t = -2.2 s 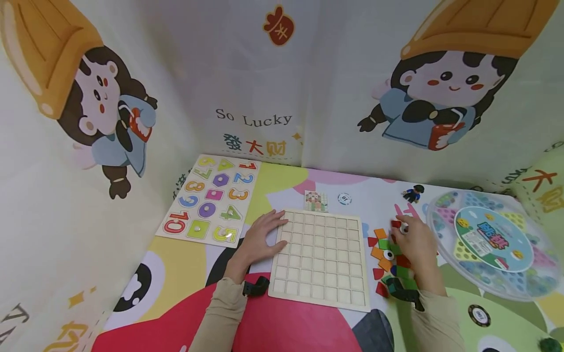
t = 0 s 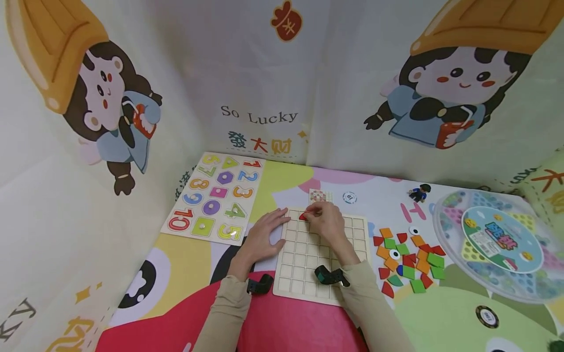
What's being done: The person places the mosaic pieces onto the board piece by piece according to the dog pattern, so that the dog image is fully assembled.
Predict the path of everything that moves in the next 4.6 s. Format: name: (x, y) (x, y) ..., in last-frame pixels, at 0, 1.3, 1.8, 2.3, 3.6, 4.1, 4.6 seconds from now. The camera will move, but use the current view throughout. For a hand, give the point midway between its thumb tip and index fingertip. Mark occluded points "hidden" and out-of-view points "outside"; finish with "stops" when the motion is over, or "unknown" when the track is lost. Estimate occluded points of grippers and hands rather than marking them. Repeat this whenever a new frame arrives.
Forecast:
orange square tile: (386, 233) (365, 215) (313, 217) stops
right hand: (307, 214) (364, 218) (316, 218) (377, 231) (348, 216) (404, 239) unknown

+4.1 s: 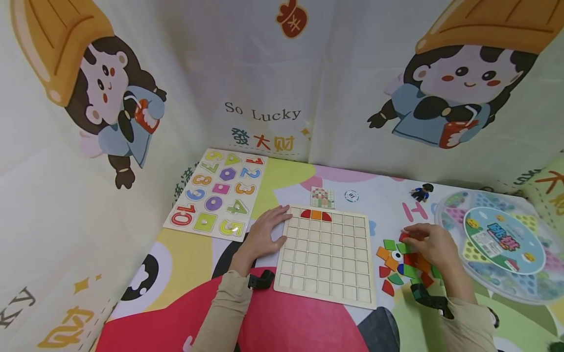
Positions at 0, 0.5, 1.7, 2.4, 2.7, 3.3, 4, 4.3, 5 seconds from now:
red quarter-circle tile: (404, 237) hidden (293, 222) stops
green square tile: (389, 244) (389, 244) hidden (362, 228) (297, 230) (292, 231) stops
red quarter-circle tile: (384, 272) (384, 272) (384, 272) (384, 272) (384, 272) (384, 272) (384, 273) (382, 274) (297, 238)

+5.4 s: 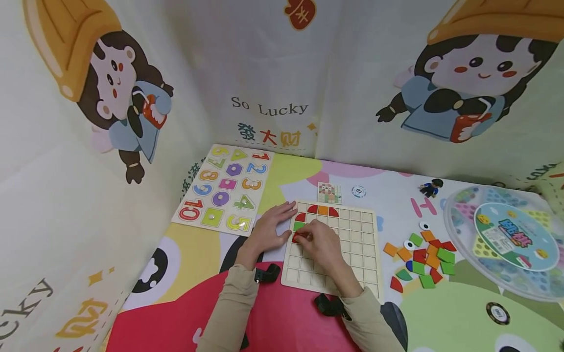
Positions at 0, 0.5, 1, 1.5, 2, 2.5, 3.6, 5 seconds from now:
white round eye tile: (409, 244) (409, 244) (409, 243) (410, 242) (405, 242) (342, 221) (311, 218) (311, 218)
white round eye tile: (425, 226) (425, 226) (425, 226) (425, 226) (425, 226) (425, 226) (425, 226) (327, 214)
right hand: (294, 240) (297, 235) (405, 235) (411, 247) (408, 244) (346, 219) (426, 212) (329, 213)

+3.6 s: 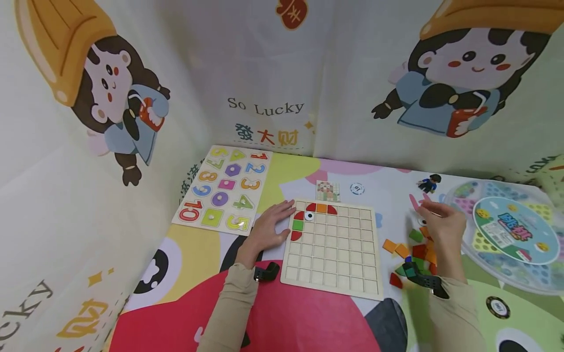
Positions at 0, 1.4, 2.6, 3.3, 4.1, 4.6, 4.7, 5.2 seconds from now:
white round eye tile: (423, 222) (325, 212) hidden (331, 219) stops
red triangle tile: hidden hidden hidden hidden hidden (426, 261) (425, 259) (354, 216)
right hand: (424, 208) (327, 211) (305, 217) (419, 242) (428, 255) (426, 258) (426, 257) (354, 220)

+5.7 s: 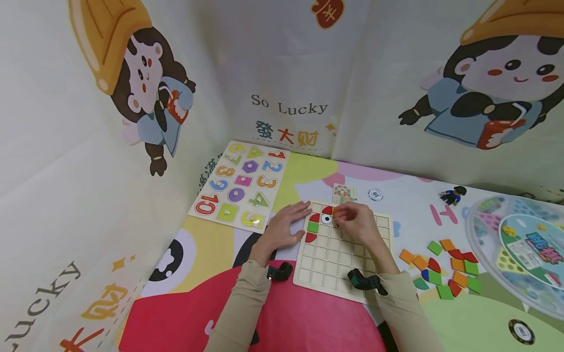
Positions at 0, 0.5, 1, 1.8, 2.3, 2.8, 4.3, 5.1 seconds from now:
red quarter-circle tile: (434, 265) (434, 265) (434, 265) (435, 264) (436, 264) (434, 263) (348, 235) (348, 235)
red quarter-circle tile: (456, 253) (456, 253) (456, 253) (456, 253) (456, 253) (456, 253) (456, 252) (441, 250)
right hand: (336, 218) (336, 218) (339, 220) (393, 230) (438, 268) (438, 266) (456, 254) (442, 251)

